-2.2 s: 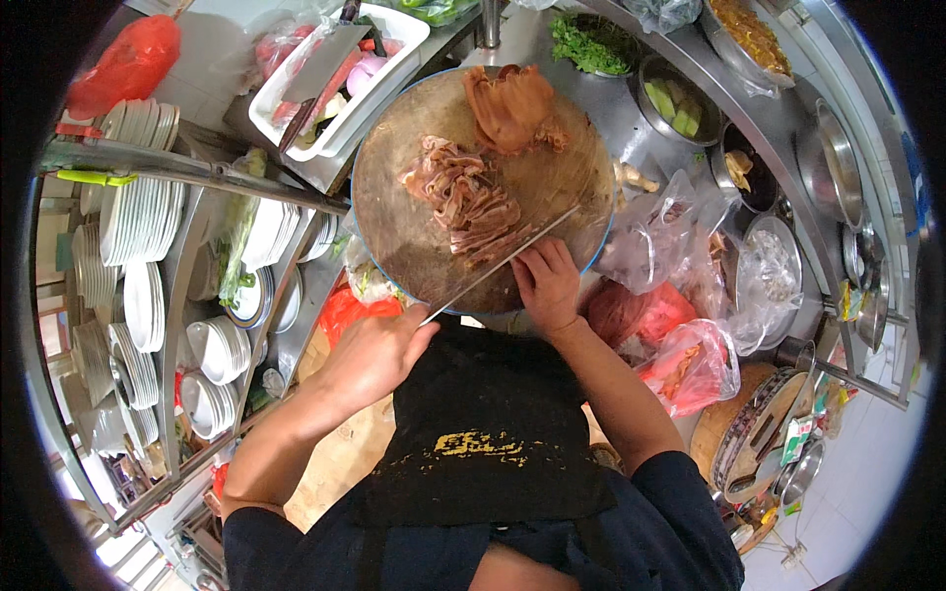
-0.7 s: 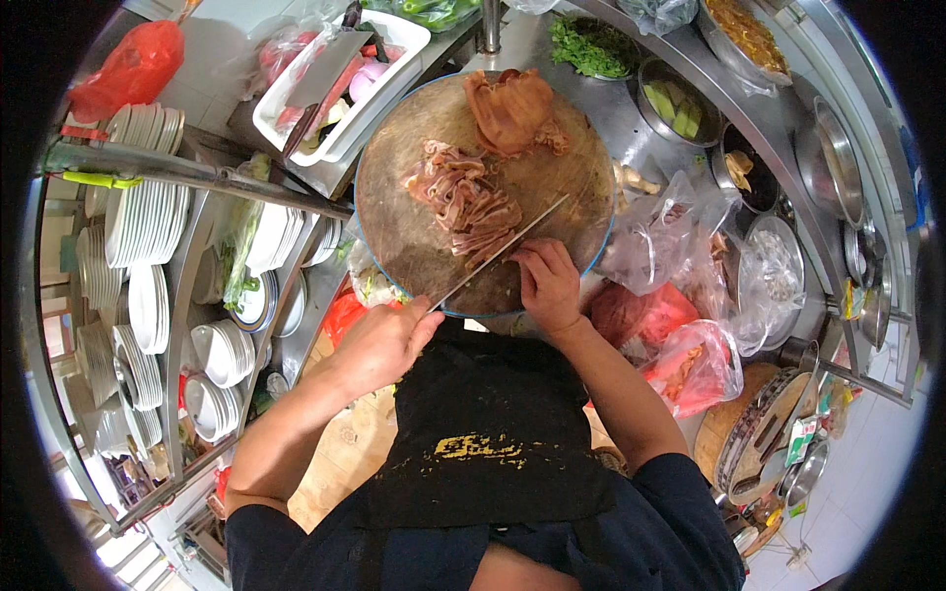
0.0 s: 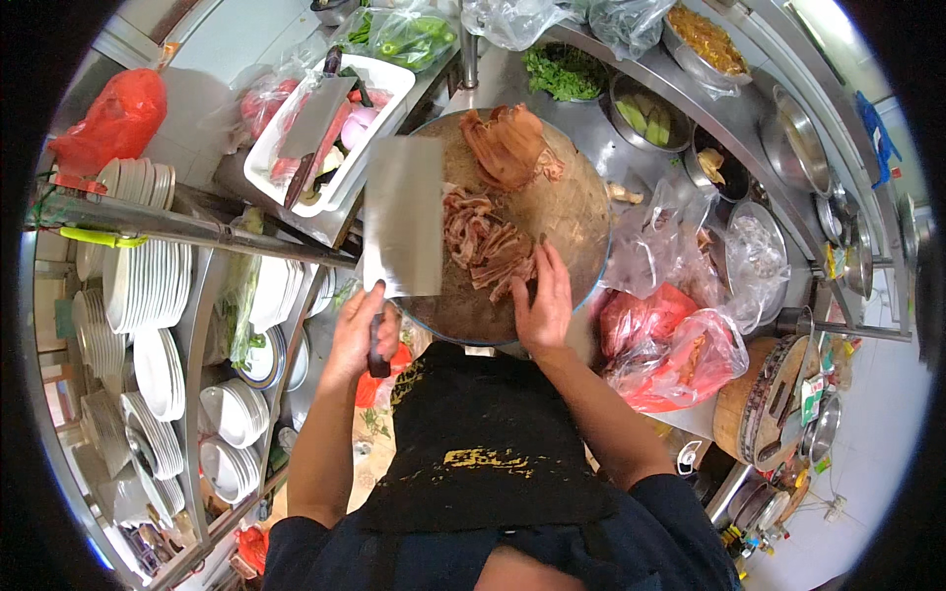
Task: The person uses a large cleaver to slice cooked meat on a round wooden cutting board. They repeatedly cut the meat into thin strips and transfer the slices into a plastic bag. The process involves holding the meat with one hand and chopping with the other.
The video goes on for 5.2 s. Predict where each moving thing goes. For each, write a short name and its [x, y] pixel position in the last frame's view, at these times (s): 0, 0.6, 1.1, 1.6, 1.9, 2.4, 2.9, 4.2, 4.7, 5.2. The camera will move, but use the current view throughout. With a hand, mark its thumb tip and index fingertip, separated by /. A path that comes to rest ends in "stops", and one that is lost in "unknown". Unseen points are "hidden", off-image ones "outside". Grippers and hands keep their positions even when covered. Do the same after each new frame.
large steel cleaver: [404, 219] [412, 239] [501, 257] [727, 281] [675, 282] [396, 252] [396, 283] [469, 251] [479, 245] [463, 244]
pile of thin meat slices: [485, 244] [441, 224] [521, 223] [735, 255] [698, 261] stops
left hand: [376, 284]/[381, 318] [388, 294]/[382, 309] [459, 331]/[451, 339] [713, 305]/[707, 309] [640, 320]/[636, 325] [413, 346]/[417, 345] [409, 365]/[406, 365] [453, 316]/[439, 315] [468, 325]/[451, 319] [455, 328]/[449, 325]
right hand: [515, 278]/[537, 246] [432, 242]/[438, 201] [508, 234]/[535, 212] [722, 239]/[721, 234] [717, 255]/[711, 249] [664, 232]/[668, 214] [521, 146]/[525, 131] [475, 134]/[466, 134] [475, 144]/[460, 152] [492, 226]/[493, 199]

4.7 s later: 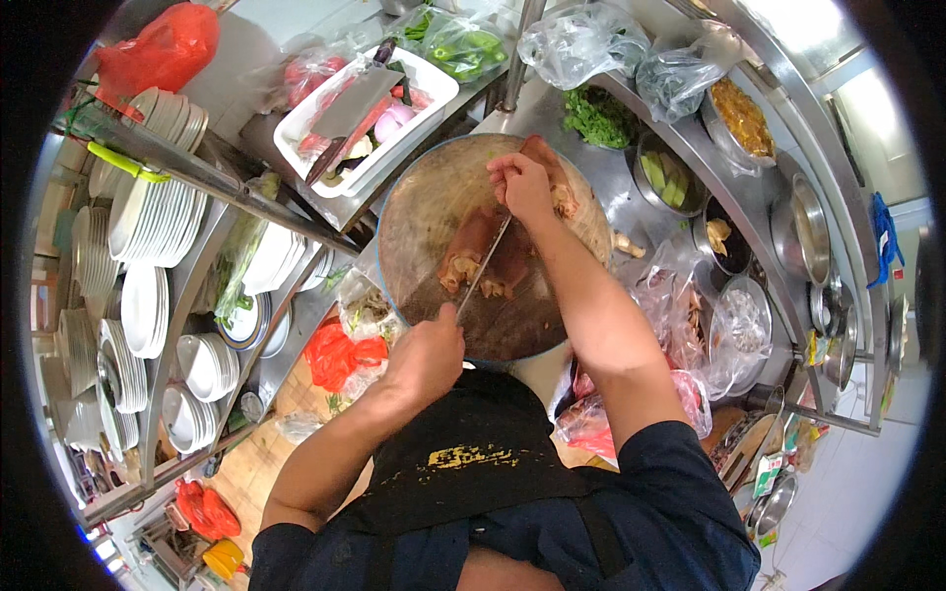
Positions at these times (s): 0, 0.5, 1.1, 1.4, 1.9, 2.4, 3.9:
large steel cleaver: [483, 264] [468, 260] [399, 258] [426, 249] [444, 270] [473, 248] [435, 291]
oblong piece of cooked meat: [467, 250] [467, 250] [467, 250] [470, 231] [474, 229] [477, 220] [476, 233]
oblong piece of cooked meat: [507, 263] [500, 264] [570, 245] [577, 257] stops
left hand: [455, 337]/[441, 327] [442, 336]/[437, 333] [380, 335]/[376, 312] [369, 316]/[373, 289] [395, 321]/[394, 283] [426, 299]/[422, 261] [385, 341]/[385, 301]
right hand: [501, 168]/[485, 172] [499, 250]/[506, 225] [562, 286]/[560, 264] [443, 270]/[459, 240] [459, 302]/[460, 285] [458, 297]/[462, 279] [460, 307]/[463, 294]

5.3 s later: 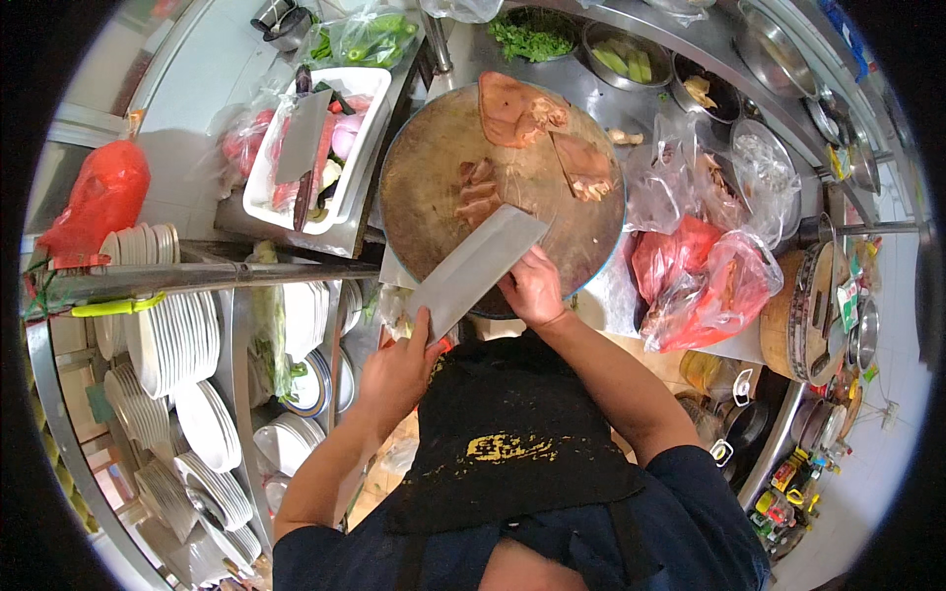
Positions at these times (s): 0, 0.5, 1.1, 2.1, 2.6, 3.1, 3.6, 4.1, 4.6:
large steel cleaver: [476, 270] [499, 214] [505, 222] [482, 281] [500, 214] [496, 263] [493, 271] [505, 251] [475, 295]
left hand: [442, 348]/[423, 308] [465, 290]/[449, 255] [471, 289]/[457, 256] [444, 360]/[424, 321] [464, 287]/[453, 256] [466, 338]/[446, 304] [448, 340]/[433, 310] [478, 319]/[459, 291] [434, 365]/[424, 338]

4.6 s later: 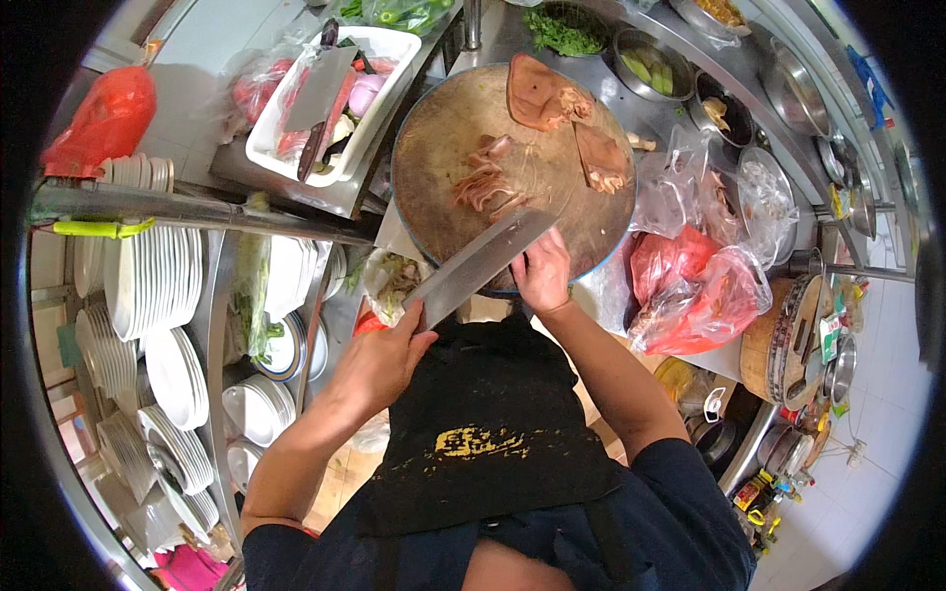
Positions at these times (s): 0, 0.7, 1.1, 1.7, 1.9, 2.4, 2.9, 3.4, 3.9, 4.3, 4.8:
large steel cleaver: [480, 266] [496, 256] [524, 225] [499, 256] [540, 207] [495, 262] [518, 203] [523, 239] [507, 252] [536, 220] [500, 260]
left hand: [430, 333]/[421, 306] [440, 320]/[431, 292] [475, 286]/[463, 265] [447, 324]/[432, 295] [489, 264]/[482, 246] [441, 328]/[427, 307] [466, 268]/[458, 251] [474, 307]/[458, 293] [447, 319]/[437, 303] [487, 282]/[475, 268] [446, 330]/[427, 318]

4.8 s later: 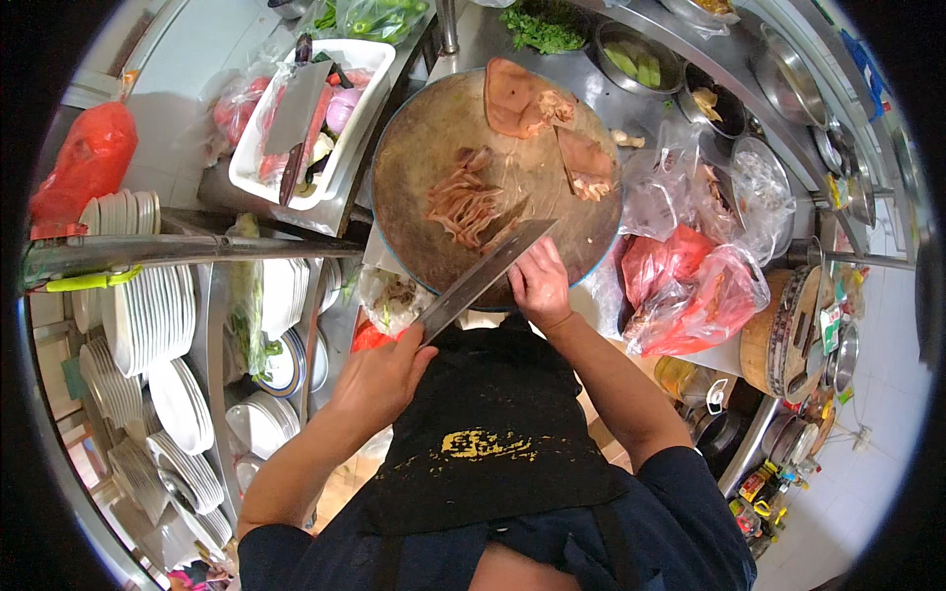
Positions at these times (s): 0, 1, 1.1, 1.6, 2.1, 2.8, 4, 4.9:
large steel cleaver: [483, 278] [525, 223] [516, 216] [514, 236] [498, 258] [489, 257] [470, 222] [710, 218]
oblong piece of cooked meat: [466, 199] [468, 200] [471, 199] [472, 203] [474, 203] [474, 204] [482, 196] [702, 200]
left hand: [432, 352]/[413, 340] [475, 288]/[465, 277] [468, 286]/[461, 276] [466, 305]/[458, 296] [449, 328]/[436, 322] [451, 321]/[446, 317] [439, 280]/[449, 319] [692, 225]/[690, 239]
right hand: [512, 264]/[511, 254] [509, 257]/[510, 248] [507, 255]/[510, 246] [506, 257]/[510, 250] [508, 258]/[511, 249] [508, 258]/[510, 255] [463, 204]/[484, 172] [723, 189]/[719, 189]

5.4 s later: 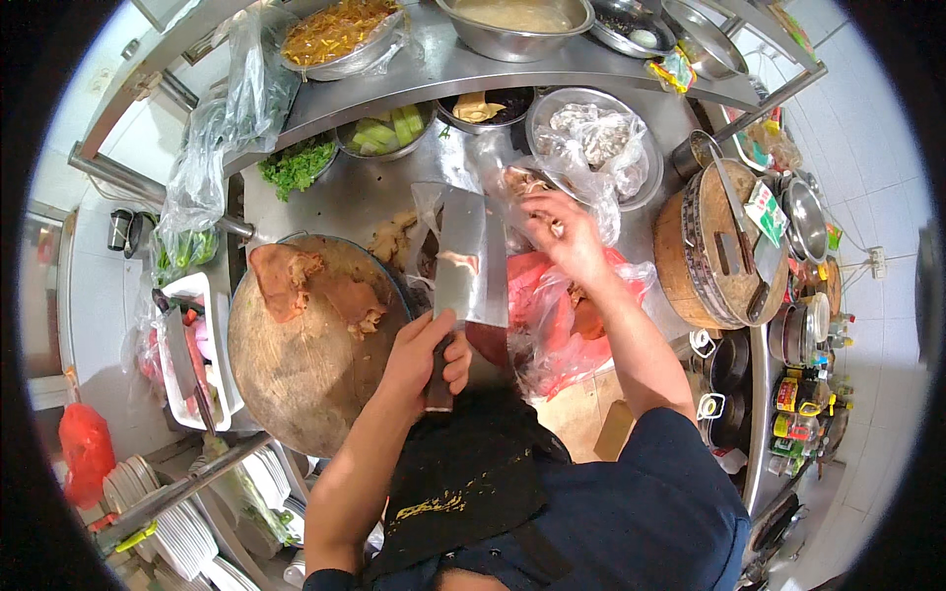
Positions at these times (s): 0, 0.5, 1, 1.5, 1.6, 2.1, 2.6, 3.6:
large steel cleaver: [470, 257] [449, 249] [283, 422] [300, 426] [314, 413] [327, 405] stops
oblong piece of cooked meat: [355, 303] [355, 303] [354, 319] [323, 384] [338, 396] [352, 402] [352, 407] [359, 409]
left hand: [449, 309]/[458, 324] [429, 318]/[434, 338] [324, 483]/[330, 489] [334, 491]/[312, 470] [337, 477]/[315, 457] [351, 465]/[320, 443] [342, 471]/[314, 447] [352, 468]/[323, 444]
right hand: [531, 226]/[525, 208] [574, 202]/[568, 188] [367, 334]/[345, 315] [344, 404]/[321, 390] [341, 405]/[326, 390] [355, 405]/[344, 393] [355, 406]/[345, 396] [359, 408]/[345, 401]

